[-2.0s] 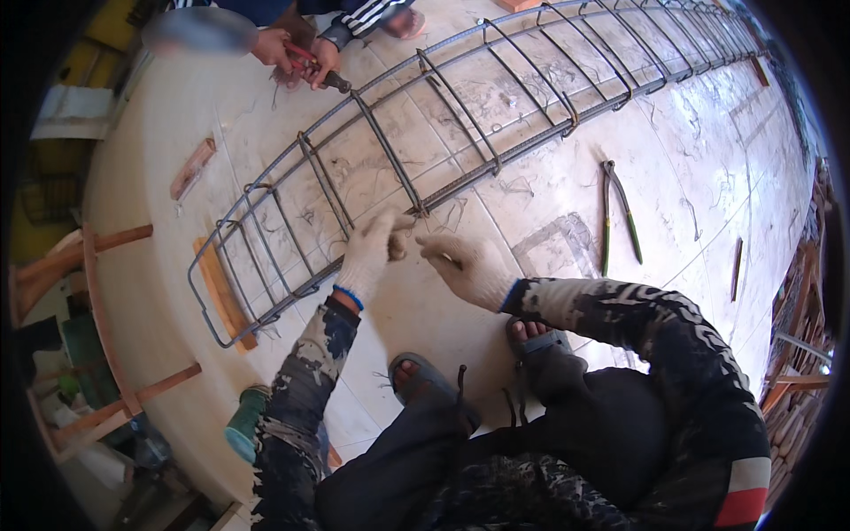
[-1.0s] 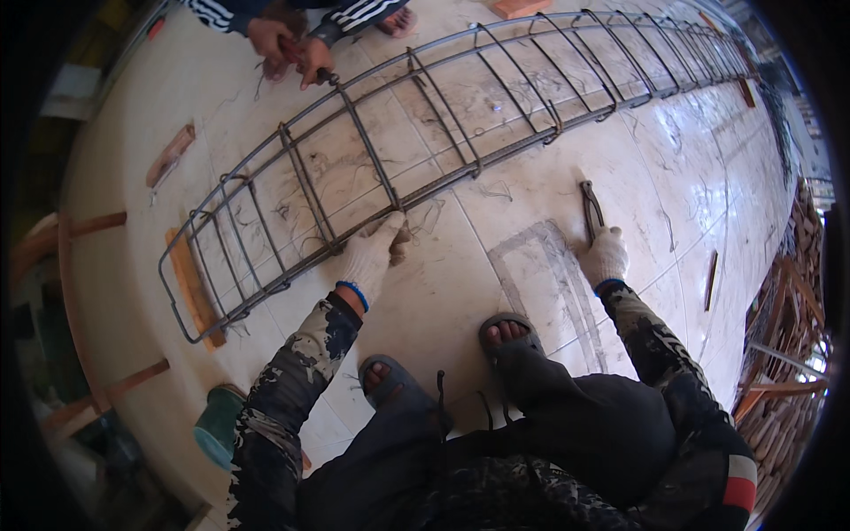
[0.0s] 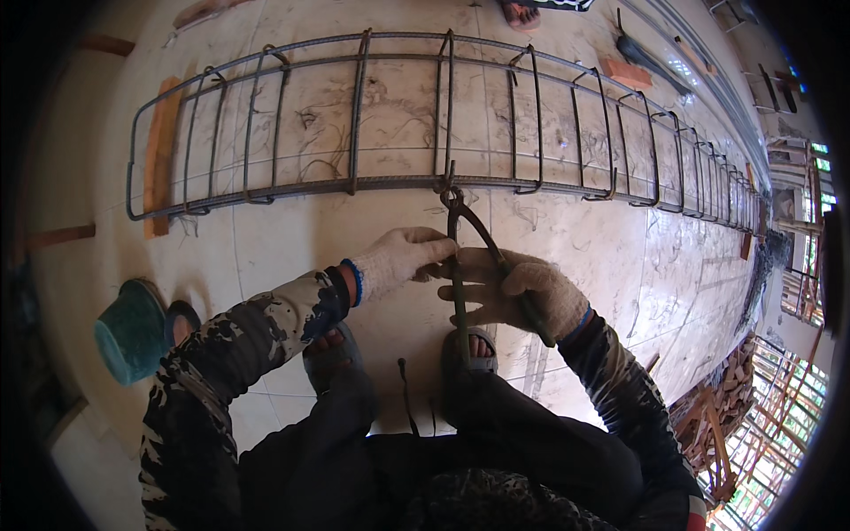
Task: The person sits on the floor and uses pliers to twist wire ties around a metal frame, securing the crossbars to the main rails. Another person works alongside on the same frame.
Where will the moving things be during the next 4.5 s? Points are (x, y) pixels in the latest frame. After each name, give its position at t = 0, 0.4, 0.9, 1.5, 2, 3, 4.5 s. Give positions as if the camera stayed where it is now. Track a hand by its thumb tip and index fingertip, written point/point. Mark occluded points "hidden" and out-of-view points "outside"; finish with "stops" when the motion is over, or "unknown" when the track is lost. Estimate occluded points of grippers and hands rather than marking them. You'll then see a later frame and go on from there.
green-handled steel pincers: (478, 255) (475, 252) (476, 254) (469, 263) (458, 268) (472, 258) (473, 244)
left hand: (453, 244)/(451, 249) (449, 238)/(447, 242) (449, 239)/(452, 244) (432, 225)/(424, 208) (433, 199)/(418, 170) (432, 213)/(424, 167) (479, 212)/(487, 230)
right hand: (509, 289)/(449, 261) (506, 275)/(457, 255) (496, 270)/(463, 258) (463, 258)/(440, 257) (467, 241)/(450, 245) (482, 294)/(471, 276) (464, 313)/(491, 296)

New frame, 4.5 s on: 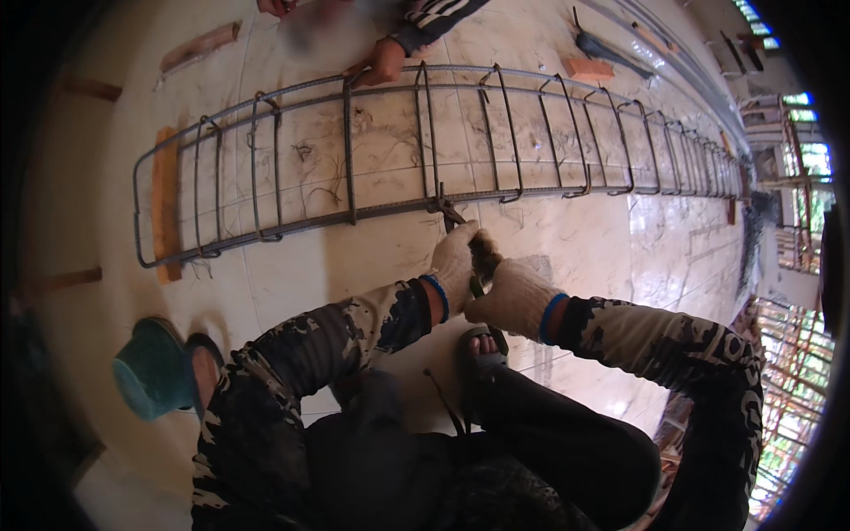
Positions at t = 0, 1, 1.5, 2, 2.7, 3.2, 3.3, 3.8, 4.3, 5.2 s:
green-handled steel pincers: (470, 252) (466, 253) (479, 256) (469, 260) (467, 262) (477, 261) (470, 265) (472, 266) (489, 260) (531, 320)
left hand: (472, 223)/(481, 239) (492, 217)/(504, 246) (495, 226)/(498, 248) (489, 221)/(482, 238) (486, 231)/(493, 246) (496, 234)/(498, 249) (494, 237)/(495, 251) (494, 233)/(494, 252) (507, 238)/(514, 244) (483, 306)/(470, 281)
right hand: (471, 314)/(492, 297) (481, 272)/(470, 282) (491, 316)/(481, 303) (463, 323)/(481, 303) (468, 320)/(459, 314) (501, 316)/(475, 296) (486, 324)/(463, 304) (462, 321)/(461, 329) (497, 319)/(499, 328) (546, 343)/(527, 338)

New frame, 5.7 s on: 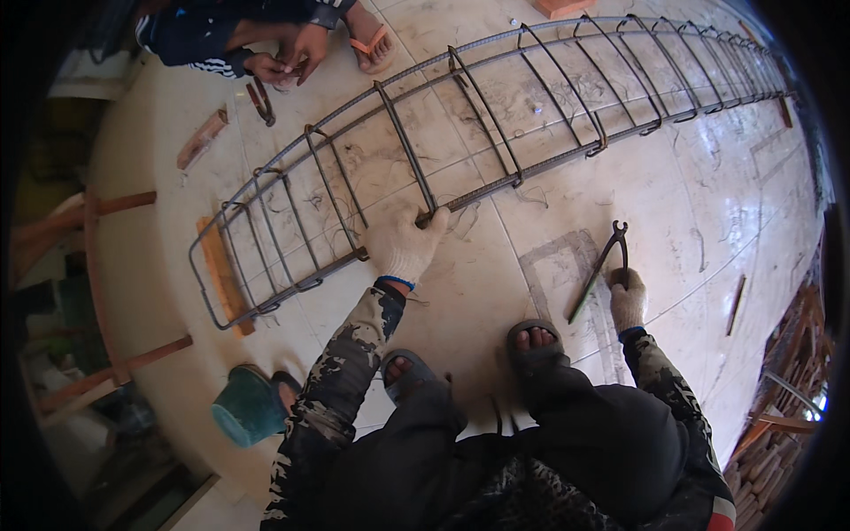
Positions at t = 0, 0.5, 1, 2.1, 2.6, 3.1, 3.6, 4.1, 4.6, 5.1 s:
coil of dark tie wire: (286, 392) (286, 392) (286, 392) (261, 410) (260, 390) (279, 389) (261, 416) stops
thin strand of tie wire: hidden hidden hidden hidden hidden hidden hidden (540, 205) (338, 282) (320, 280)
left hand: (441, 213)/(416, 226) (432, 258)/(406, 225) (350, 414)/(340, 409) (321, 393)/(316, 397) (327, 397)/(321, 398) (316, 404)/(306, 400) (305, 361)/(295, 354) (287, 375)/(276, 365) (305, 320)/(335, 315) (255, 243)/(294, 226)
right hand: (617, 284)/(612, 273) (567, 268)/(576, 245) (485, 301)/(481, 299) (294, 363)/(304, 358) (297, 340)/(303, 345) (316, 354)/(317, 348) (353, 288)/(357, 273) (652, 218)/(624, 237) (347, 260)/(363, 240) (318, 293)/(331, 301)

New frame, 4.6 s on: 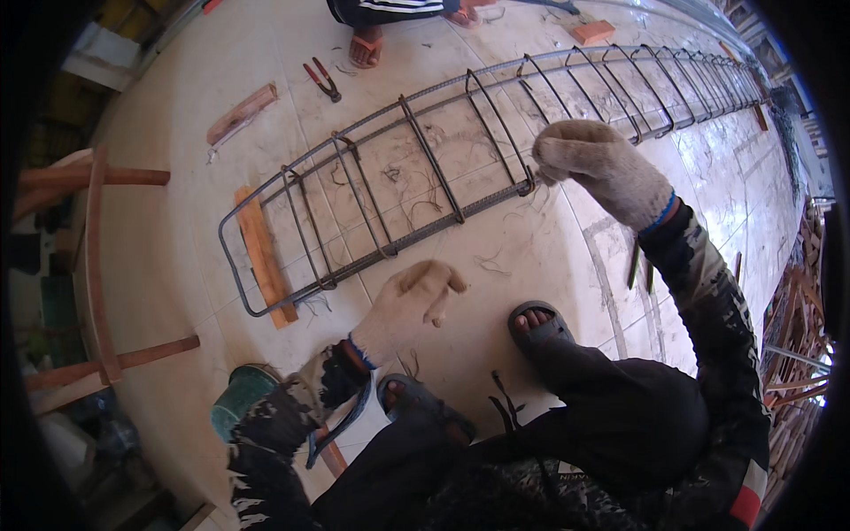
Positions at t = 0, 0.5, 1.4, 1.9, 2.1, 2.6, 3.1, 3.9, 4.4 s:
thin strand of tie wire: (511, 199) (442, 225) (426, 235) (422, 224) (455, 248) (443, 217) (475, 212) (472, 226) (449, 205)
left hand: (428, 265)/(451, 265) (374, 178)/(412, 171) (256, 175)/(280, 166) (305, 169)/(353, 155) (372, 187)/(425, 196) (305, 160)/(334, 182) (454, 194)/(470, 215) (488, 236)/(469, 243) (443, 234)/(446, 250)
right hand: (543, 168)/(537, 163) (446, 234)/(444, 253) (473, 266)/(474, 274) (476, 262)/(472, 269) (468, 262)/(464, 265) (503, 212)/(477, 227) (478, 240)/(470, 248) (486, 232)/(477, 232) (502, 254)/(496, 209)

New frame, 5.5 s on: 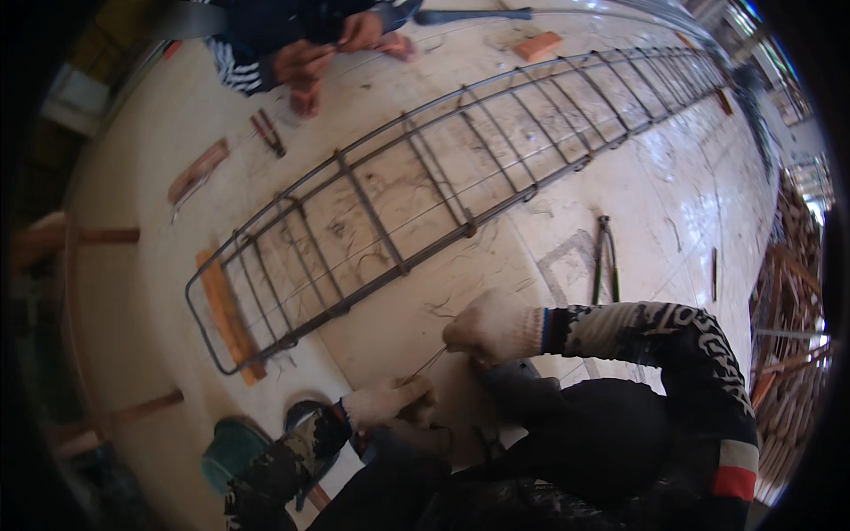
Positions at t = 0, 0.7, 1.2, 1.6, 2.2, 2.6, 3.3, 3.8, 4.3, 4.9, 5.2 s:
thin strand of tie wire: (429, 362) (423, 346) (424, 357) (423, 366) (418, 332) (427, 338) (432, 336) (408, 284) (407, 275) (399, 259) (408, 274)
left hand: (427, 379)/(427, 404) (397, 351)/(392, 380) (419, 371)/(410, 367) (407, 370)/(400, 368) (391, 355)/(385, 359) (397, 357)/(392, 365) (414, 325)/(410, 321) (378, 266)/(370, 267) (385, 252)/(381, 260) (390, 277)/(388, 268) (400, 281)/(397, 270)
right hand: (460, 352)/(459, 342) (449, 339)/(452, 333) (447, 351)/(457, 344) (450, 362)/(445, 353) (458, 325)/(459, 318) (467, 331)/(464, 321) (451, 349)/(452, 339) (423, 311)/(418, 319) (412, 299)/(411, 304) (406, 242)/(406, 240) (408, 261)/(411, 260)

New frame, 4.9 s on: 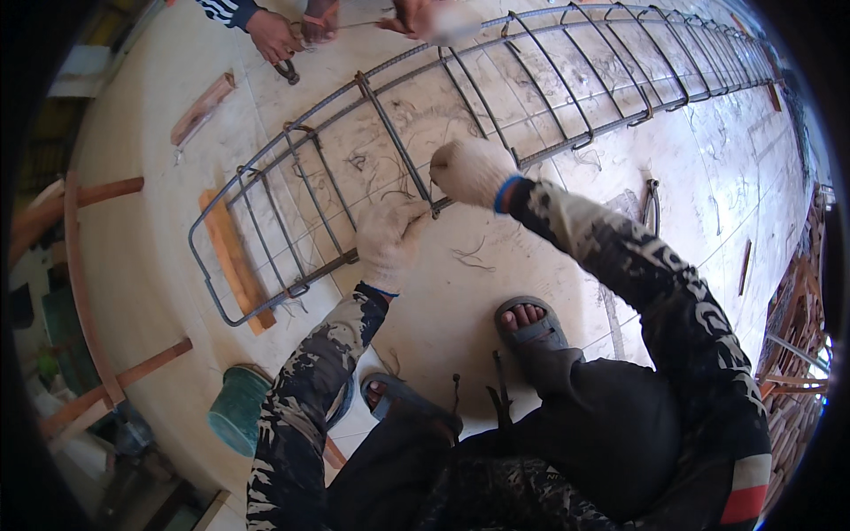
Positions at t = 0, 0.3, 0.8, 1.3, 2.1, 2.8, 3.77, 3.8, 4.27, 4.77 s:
thin strand of tie wire: (433, 196) (441, 213) (429, 212) (431, 212) (428, 217) (427, 222) (430, 223) (429, 223) (429, 220) (434, 232)
left hand: (421, 217)/(420, 207) (433, 222)/(431, 211) (435, 222)/(425, 211) (429, 221)/(424, 211) (421, 228)/(415, 220) (421, 230)/(414, 222) (424, 233)/(417, 221) (422, 233)/(417, 222) (418, 231)/(422, 217) (422, 246)/(422, 227)
right hand: (442, 178)/(441, 175) (440, 197)/(443, 196) (437, 198)/(438, 196) (443, 202)/(442, 197) (437, 228)/(427, 205) (441, 230)/(430, 225) (445, 225)/(442, 229) (444, 227)/(441, 230) (441, 224)/(439, 227) (452, 241)/(444, 237)

